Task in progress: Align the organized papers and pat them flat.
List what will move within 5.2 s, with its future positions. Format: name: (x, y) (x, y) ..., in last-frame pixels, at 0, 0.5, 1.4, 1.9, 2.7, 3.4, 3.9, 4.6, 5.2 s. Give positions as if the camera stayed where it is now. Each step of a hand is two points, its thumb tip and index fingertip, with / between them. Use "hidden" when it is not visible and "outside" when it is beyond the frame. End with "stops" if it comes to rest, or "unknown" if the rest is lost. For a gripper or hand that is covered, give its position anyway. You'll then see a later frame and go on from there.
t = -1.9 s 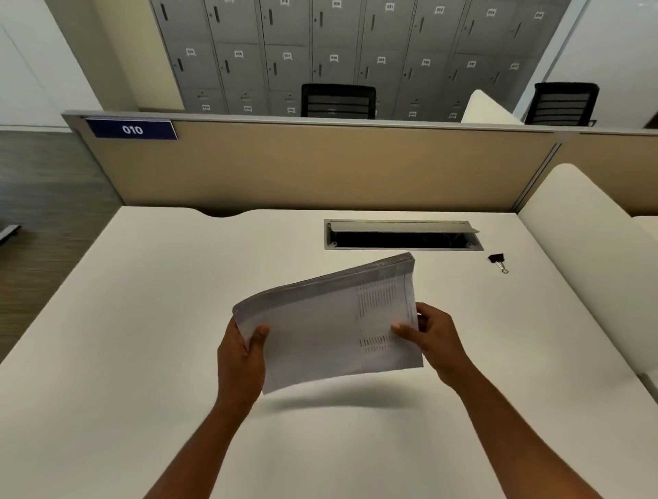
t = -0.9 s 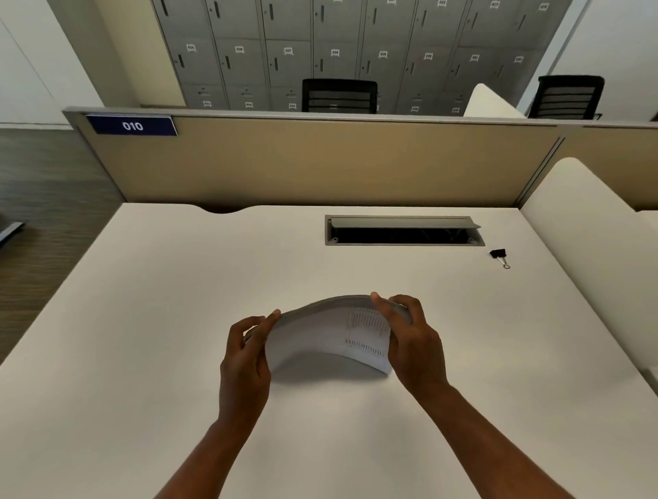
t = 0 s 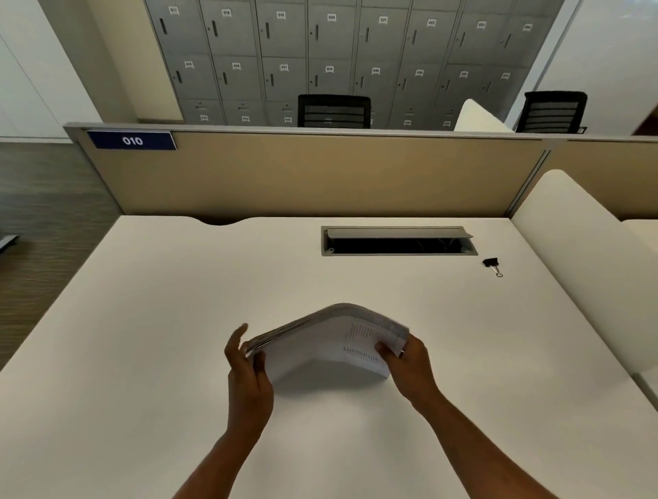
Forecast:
stack of printed papers: (329, 334) (330, 348) (324, 340) (335, 335) (340, 333) (337, 334) (338, 333) (338, 334) (325, 347)
left hand: (258, 356)/(250, 327) (271, 366)/(265, 352) (296, 386)/(287, 371) (286, 313)/(291, 299) (302, 340)/(295, 322) (292, 331)/(292, 322) (291, 330)/(291, 322) (293, 368)/(299, 356) (269, 337)/(288, 324)
right hand: (376, 344)/(380, 325) (383, 366)/(388, 346) (363, 353)/(369, 338) (375, 324)/(376, 322) (369, 341)/(397, 312) (377, 310)/(376, 277) (373, 332)/(376, 323) (371, 362)/(370, 348) (378, 325)/(373, 313)

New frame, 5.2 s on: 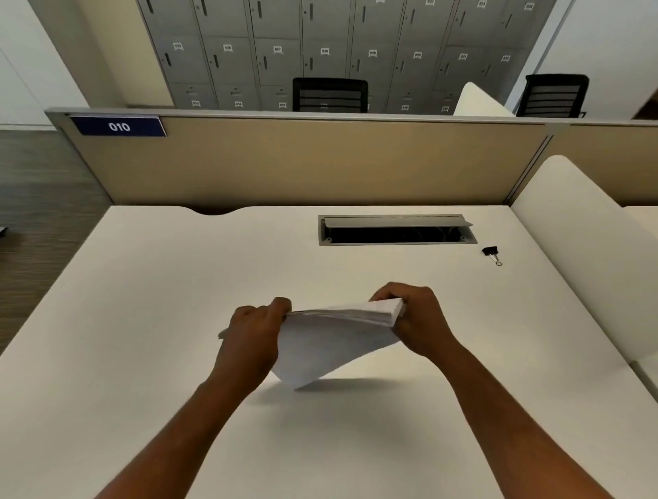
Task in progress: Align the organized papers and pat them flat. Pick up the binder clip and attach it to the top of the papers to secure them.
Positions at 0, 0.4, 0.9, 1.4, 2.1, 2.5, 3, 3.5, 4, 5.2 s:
stack of printed papers: (324, 340) (326, 330) (329, 332) (327, 331) (327, 329) (336, 346) (339, 368) (340, 371) (340, 370) (333, 363)
left hand: (266, 330)/(286, 316) (258, 333)/(256, 319) (264, 364)/(263, 357) (262, 360)/(263, 355) (279, 372)/(274, 357) (285, 320)/(282, 309) (292, 351)/(301, 350) (292, 337)/(288, 342) (290, 332)/(290, 334) (404, 298)/(387, 277)
right hand: (378, 316)/(372, 305) (380, 330)/(386, 321) (383, 343)/(406, 308) (386, 328)/(398, 286) (356, 345)/(365, 327) (369, 344)/(369, 329) (363, 350)/(367, 343) (374, 340)/(386, 340) (372, 332)/(374, 326) (452, 293)/(453, 285)

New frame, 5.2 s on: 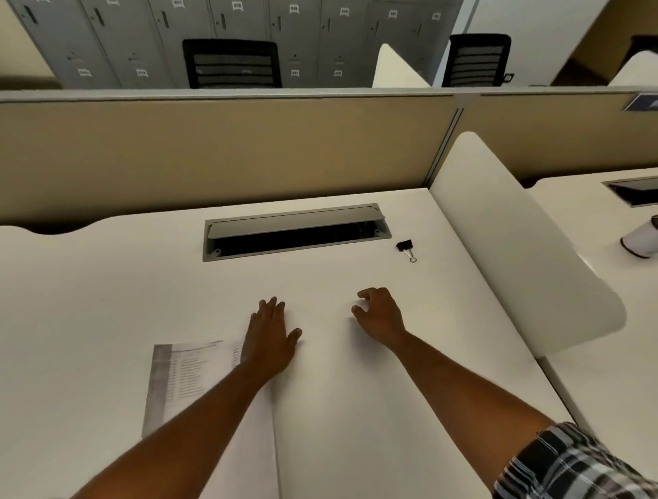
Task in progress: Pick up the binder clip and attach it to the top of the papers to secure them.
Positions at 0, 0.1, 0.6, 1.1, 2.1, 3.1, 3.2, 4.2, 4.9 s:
black binder clip: (405, 246) (405, 246) (404, 248) (403, 250) (275, 343) (53, 446) (52, 446) (54, 457) (93, 439)
left hand: (297, 326)/(278, 299) (306, 318)/(287, 291) (313, 303)/(299, 276) (313, 303)/(300, 276) (268, 352)/(272, 325) (84, 463)/(73, 407) (87, 458)/(75, 407) (84, 474)/(71, 419) (98, 474)/(73, 422)
right hand: (356, 309)/(359, 297) (366, 296)/(368, 285) (389, 258)/(396, 237) (398, 262)/(392, 255) (270, 357)/(288, 306) (83, 433)/(74, 414) (76, 433)/(63, 416) (63, 441)/(50, 424) (117, 432)/(119, 418)

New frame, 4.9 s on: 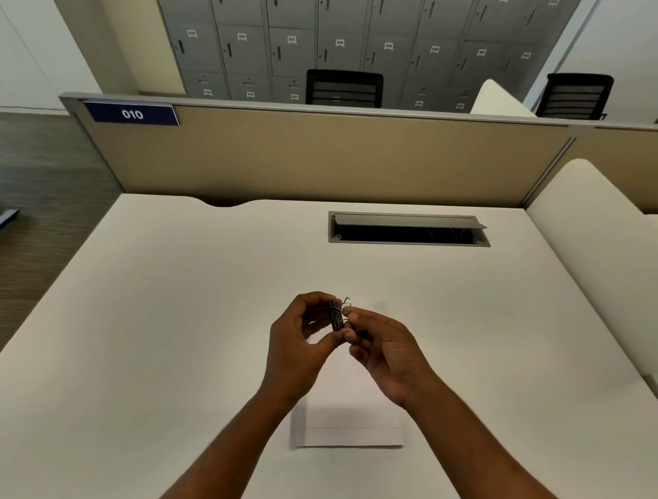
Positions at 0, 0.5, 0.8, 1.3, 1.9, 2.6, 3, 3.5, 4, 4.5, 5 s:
stack of printed papers: (345, 370) (345, 370) (345, 370) (345, 370) (345, 370) (345, 370) (345, 370) (345, 370) (346, 372) (348, 370) (349, 354)
black binder clip: (337, 316) (339, 315) (324, 315) (331, 323) (332, 308) (333, 325) (411, 340) (418, 348) stops
left hand: (353, 331)/(335, 299) (349, 325)/(342, 290) (334, 317)/(329, 304) (343, 333)/(339, 313) (339, 320)/(329, 296) (327, 317)/(320, 297) (288, 364)/(275, 354) (293, 358)/(281, 353) (305, 354)/(290, 346) (306, 365)/(309, 348) (305, 351)/(309, 336)
right hand: (349, 316)/(342, 312) (349, 304)/(342, 298) (360, 289)/(346, 290) (349, 298)/(348, 308) (349, 309)/(353, 294) (344, 326)/(348, 306) (414, 334)/(425, 354) (430, 346)/(438, 340) (385, 385)/(383, 364) (383, 387)/(382, 364) (382, 349)/(384, 337)

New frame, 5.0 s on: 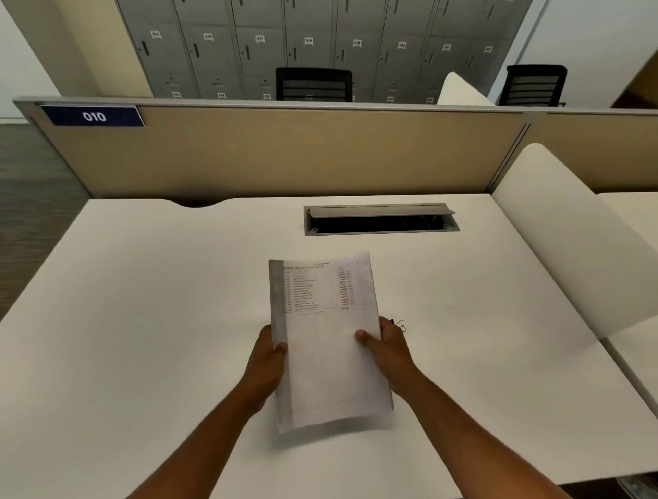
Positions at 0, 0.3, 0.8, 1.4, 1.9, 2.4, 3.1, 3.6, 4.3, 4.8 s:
stack of printed papers: (327, 340) (324, 295) (325, 315) (322, 320) (303, 322) (298, 279) (295, 294) (294, 295) (290, 293) (286, 303)
left hand: (282, 340)/(285, 325) (279, 320)/(277, 309) (275, 314)/(271, 297) (270, 332)/(272, 327) (260, 303)/(264, 288) (242, 314)/(239, 307) (263, 348)/(263, 327) (259, 349)/(260, 327) (255, 340)/(258, 324) (248, 347)/(254, 332)
right hand: (357, 331)/(358, 320) (360, 308)/(366, 299) (363, 305)/(374, 289) (350, 333)/(360, 316) (352, 289)/(351, 289) (354, 300)/(359, 300) (333, 310)/(314, 258) (333, 286)/(305, 245) (332, 288)/(296, 248) (353, 293)/(339, 289)

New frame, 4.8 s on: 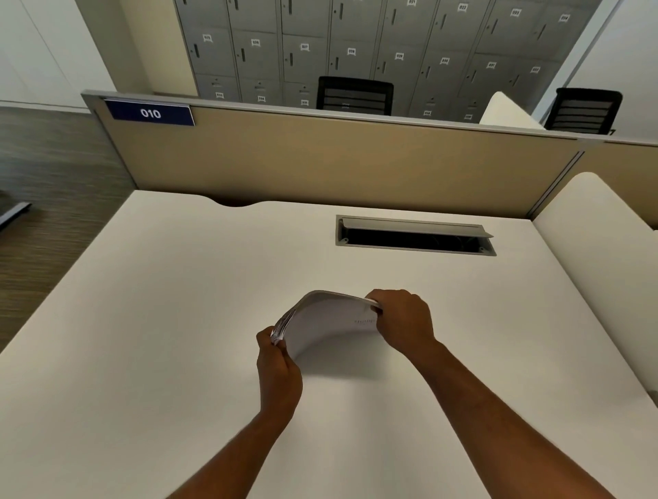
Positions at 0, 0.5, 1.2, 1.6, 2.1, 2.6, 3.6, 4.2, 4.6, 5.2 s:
stack of printed papers: (324, 317) (328, 314) (329, 318) (329, 316) (335, 312) (326, 334) (331, 326) (319, 322) (342, 314) (345, 314)
left hand: (276, 354)/(284, 339) (281, 359)/(284, 343) (281, 359)/(282, 353) (278, 362)/(283, 347) (278, 369)/(287, 342) (259, 352)/(263, 336) (269, 353)/(270, 352) (267, 342)/(259, 330) (282, 353)/(266, 353) (281, 307)/(293, 306)
right hand: (387, 312)/(372, 306) (372, 318)/(363, 297) (366, 310)/(332, 266) (365, 309)/(330, 268) (355, 311)/(336, 266) (374, 307)/(409, 285) (373, 345)/(378, 328) (371, 331)/(395, 336) (372, 324)/(381, 311) (378, 315)/(382, 309)

